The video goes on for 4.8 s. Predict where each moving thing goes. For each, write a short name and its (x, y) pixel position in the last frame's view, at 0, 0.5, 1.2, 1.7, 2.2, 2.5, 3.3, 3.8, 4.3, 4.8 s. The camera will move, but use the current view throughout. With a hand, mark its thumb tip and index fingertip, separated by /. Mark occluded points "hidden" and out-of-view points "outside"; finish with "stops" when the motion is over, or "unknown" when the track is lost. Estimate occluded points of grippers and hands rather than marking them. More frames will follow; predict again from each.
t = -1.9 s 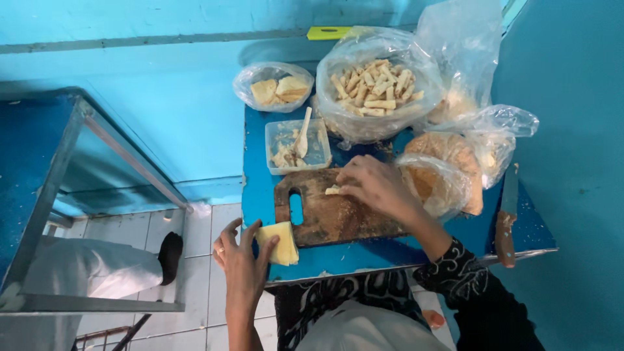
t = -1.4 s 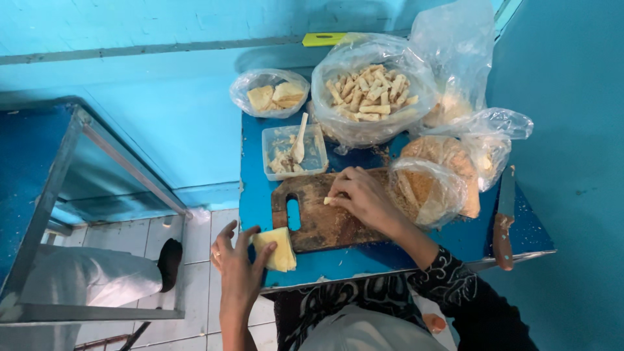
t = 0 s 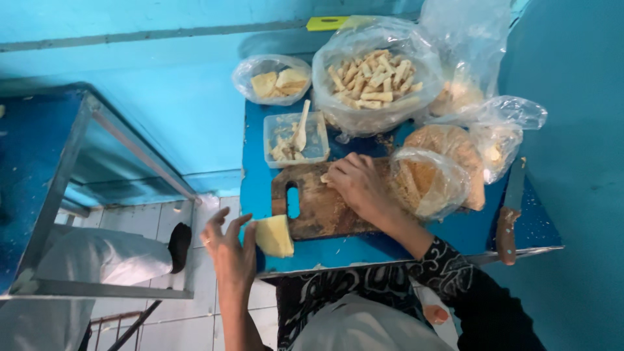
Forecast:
stack of yellow pastry wrappers: (274, 236) (278, 234) (296, 213) (326, 224) (331, 215) (318, 207) (317, 218) (298, 227) (315, 225) (304, 234)
thin yellow pastry wrapper: hidden hidden hidden hidden hidden hidden (347, 202) (340, 186) stops
left hand: (255, 225)/(250, 214) (273, 231)/(262, 222) (287, 223)/(271, 200) (281, 224)/(266, 205) (324, 218)/(331, 210) (317, 219)/(325, 211) (312, 222)/(313, 213) (286, 232)/(296, 224) (301, 231)/(317, 222) (301, 240)/(302, 231)
right hand: (330, 186)/(331, 178) (335, 177)/(333, 167) (312, 223)/(307, 197) (345, 212)/(343, 196) (345, 208)/(340, 185) (334, 220)/(337, 205) (358, 200)/(350, 197) (336, 208)/(330, 186) (329, 227)/(328, 219) (378, 189)/(373, 187)

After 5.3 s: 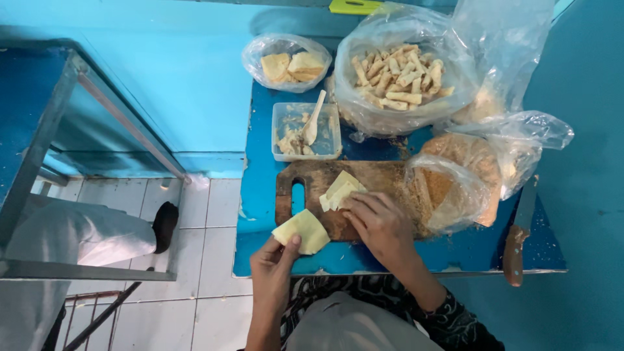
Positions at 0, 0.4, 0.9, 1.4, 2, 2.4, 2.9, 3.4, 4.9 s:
stack of yellow pastry wrappers: (303, 231) (320, 226) (320, 228) (317, 227) (273, 235) (276, 236) (271, 235) stops
thin yellow pastry wrapper: hidden hidden hidden (334, 230) (346, 200) (344, 205) (352, 203) stops
left hand: (296, 238)/(300, 228) (301, 232)/(320, 232) (324, 236)/(321, 238) (322, 233)/(317, 241) (264, 240)/(250, 216) (274, 234)/(267, 215) (365, 226)/(352, 213) (364, 224)/(352, 212) (361, 225)/(345, 209)
right hand: (349, 216)/(350, 204) (332, 240)/(335, 225) (341, 235)/(338, 226) (344, 228)/(340, 224) (349, 224)/(351, 215) (348, 234)/(345, 218) (351, 166)/(334, 149) (334, 158)/(321, 152) (376, 192)/(352, 166)

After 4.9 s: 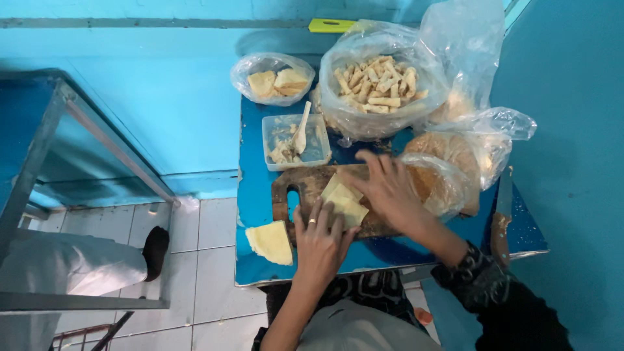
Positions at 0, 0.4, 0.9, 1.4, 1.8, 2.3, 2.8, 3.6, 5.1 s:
left hand: (355, 228)/(338, 215) (355, 230)/(340, 218) (359, 231)/(343, 219) (359, 232)/(343, 219) (350, 231)/(334, 218) (323, 228)/(316, 216) (320, 228)/(312, 223) (325, 227)/(322, 225) (329, 228)/(329, 218)
right hand: (366, 196)/(342, 172) (354, 173)/(333, 158) (331, 161)/(325, 162) (367, 209)/(343, 191) (375, 206)/(368, 182) (420, 200)/(408, 170) (403, 203)/(408, 193) (354, 215)/(359, 210) (355, 217)/(360, 207)

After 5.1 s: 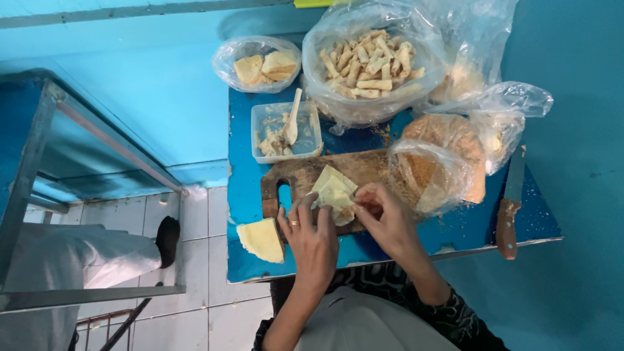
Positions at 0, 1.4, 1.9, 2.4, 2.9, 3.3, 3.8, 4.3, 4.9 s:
thin yellow pastry wrapper: (336, 203) (328, 199) (328, 199) (328, 194) (328, 195) (330, 191) (331, 197) (330, 198) (337, 187)
left hand: (327, 218)/(327, 208) (324, 209)/(322, 206) (324, 203)/(322, 199) (323, 201)/(324, 195) (329, 205)/(327, 189) (326, 201)/(324, 190) (330, 203)/(331, 196) (325, 218)/(332, 199) (327, 218)/(329, 202)
right hand: (355, 205)/(359, 195) (342, 212)/(346, 202) (336, 207)/(341, 198) (336, 197)/(339, 188) (339, 202)/(341, 192) (337, 195)/(341, 189) (342, 200)/(342, 189) (341, 200)/(340, 191) (333, 187)/(338, 177)

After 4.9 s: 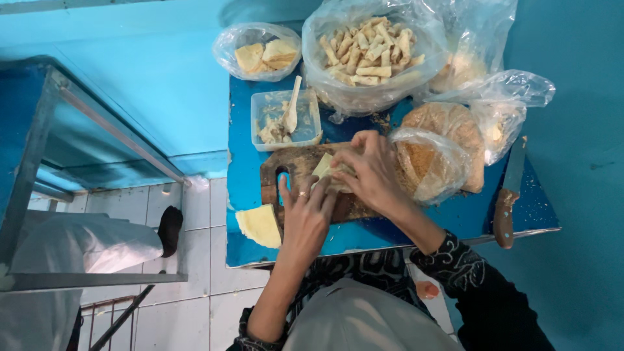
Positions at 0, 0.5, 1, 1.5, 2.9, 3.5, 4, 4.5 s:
thin yellow pastry wrapper: (337, 176) (338, 166) (336, 159) (383, 38) stops
left hand: (326, 207)/(329, 192) (321, 213)/(331, 192) (327, 211)/(333, 195) (312, 201)/(312, 189) (318, 190)/(316, 187) (333, 191)/(331, 167) (324, 187)/(318, 181) (325, 190)/(321, 183)
right hand: (333, 177)/(338, 167) (335, 173)/(340, 166) (337, 161)/(339, 154) (402, 77)/(409, 65) (353, 189)/(354, 174) (355, 185)/(355, 174) (342, 186)/(343, 175) (341, 200)/(344, 184)

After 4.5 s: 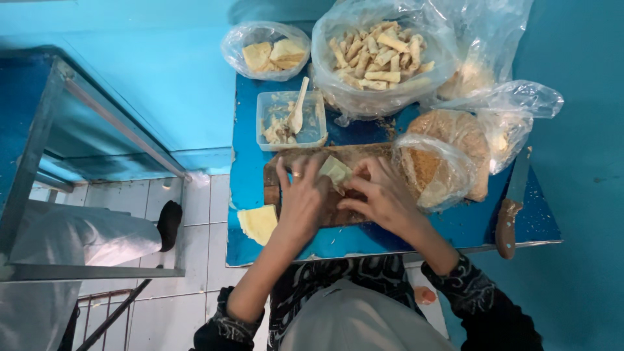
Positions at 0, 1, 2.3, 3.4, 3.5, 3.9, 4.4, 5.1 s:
thin yellow pastry wrapper: hidden hidden hidden (339, 174) (339, 174) (342, 175) (335, 194) (332, 201)
thin yellow pastry wrapper: (335, 175) (334, 172) (338, 180) (349, 137) hidden hidden hidden hidden
left hand: (327, 191)/(323, 184) (327, 185)/(326, 181) (333, 177)/(328, 170) (317, 181)/(315, 177) (316, 179)/(318, 173) (332, 161)/(334, 149) (322, 191)/(319, 176) (306, 215)/(306, 208)
right hand: (343, 202)/(347, 186) (341, 188)/(345, 177) (343, 178)/(344, 166) (351, 135)/(356, 125) (377, 87)/(382, 77) (434, 124)/(435, 118) (423, 184)/(414, 164) (399, 175)/(406, 168)

